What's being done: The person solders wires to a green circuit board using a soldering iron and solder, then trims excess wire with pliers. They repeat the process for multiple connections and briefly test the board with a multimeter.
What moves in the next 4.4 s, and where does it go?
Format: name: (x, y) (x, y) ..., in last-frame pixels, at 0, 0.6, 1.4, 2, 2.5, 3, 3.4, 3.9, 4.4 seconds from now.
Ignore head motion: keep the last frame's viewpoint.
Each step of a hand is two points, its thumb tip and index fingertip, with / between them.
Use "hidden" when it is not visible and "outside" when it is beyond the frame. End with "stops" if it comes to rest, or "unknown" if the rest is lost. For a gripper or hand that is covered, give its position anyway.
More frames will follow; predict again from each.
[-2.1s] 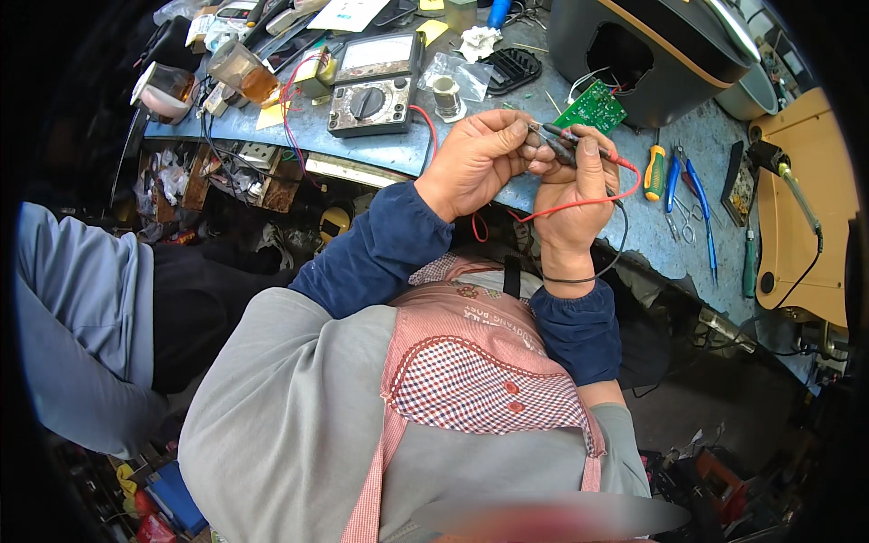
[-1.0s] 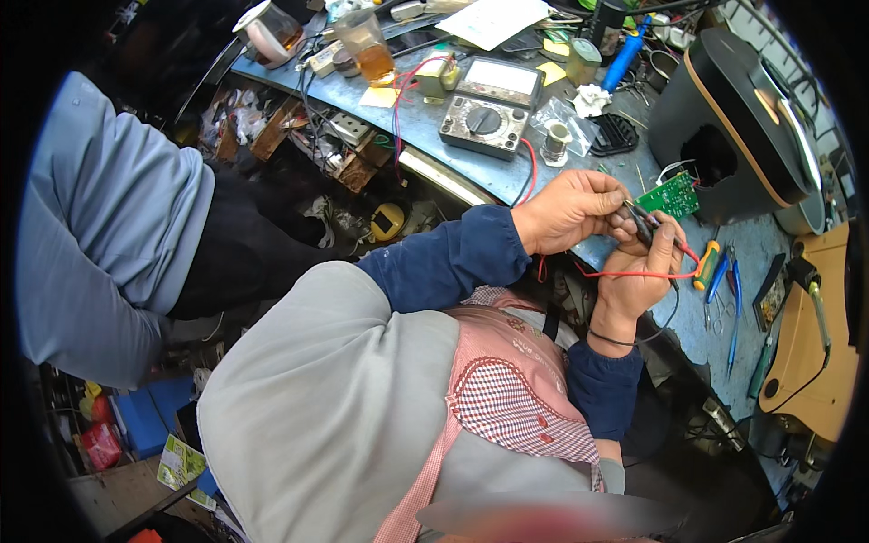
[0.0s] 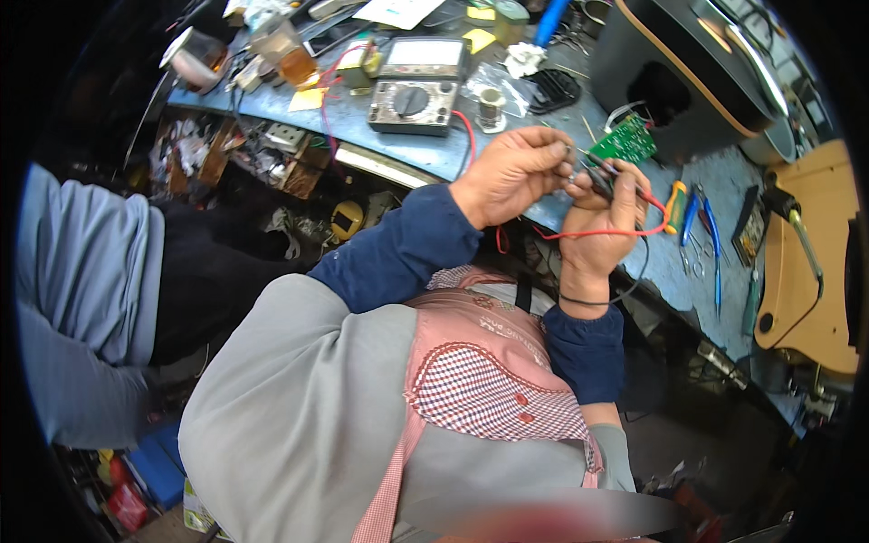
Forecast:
tiny electronic component: (569, 148) (571, 152) (577, 158) (576, 157) (577, 157) (575, 160) (575, 163) (579, 163) (570, 147)
left hand: (555, 144)/(568, 144) (554, 148)/(566, 142) (563, 155)/(570, 146) (564, 156)/(570, 146) (564, 156)/(570, 147) (561, 157)/(567, 150) (563, 160)/(568, 154) (566, 160)/(574, 154) (553, 138)/(565, 146)

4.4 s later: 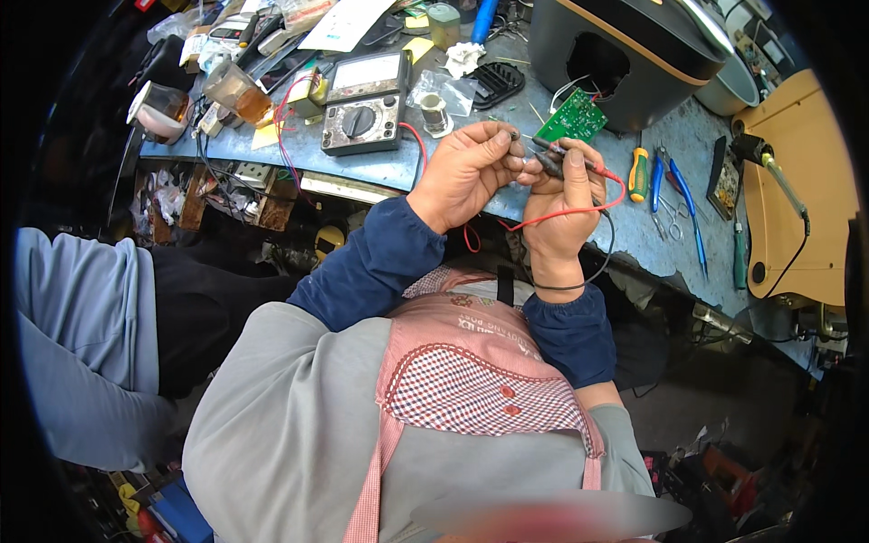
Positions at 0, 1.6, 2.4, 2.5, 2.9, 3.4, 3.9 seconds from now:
left hand: (498, 129)/(513, 135) (512, 139)/(523, 139) (513, 140)/(523, 139) (513, 141)/(523, 139) (509, 140)/(523, 140) (502, 131)/(519, 142) (504, 133)/(522, 141)

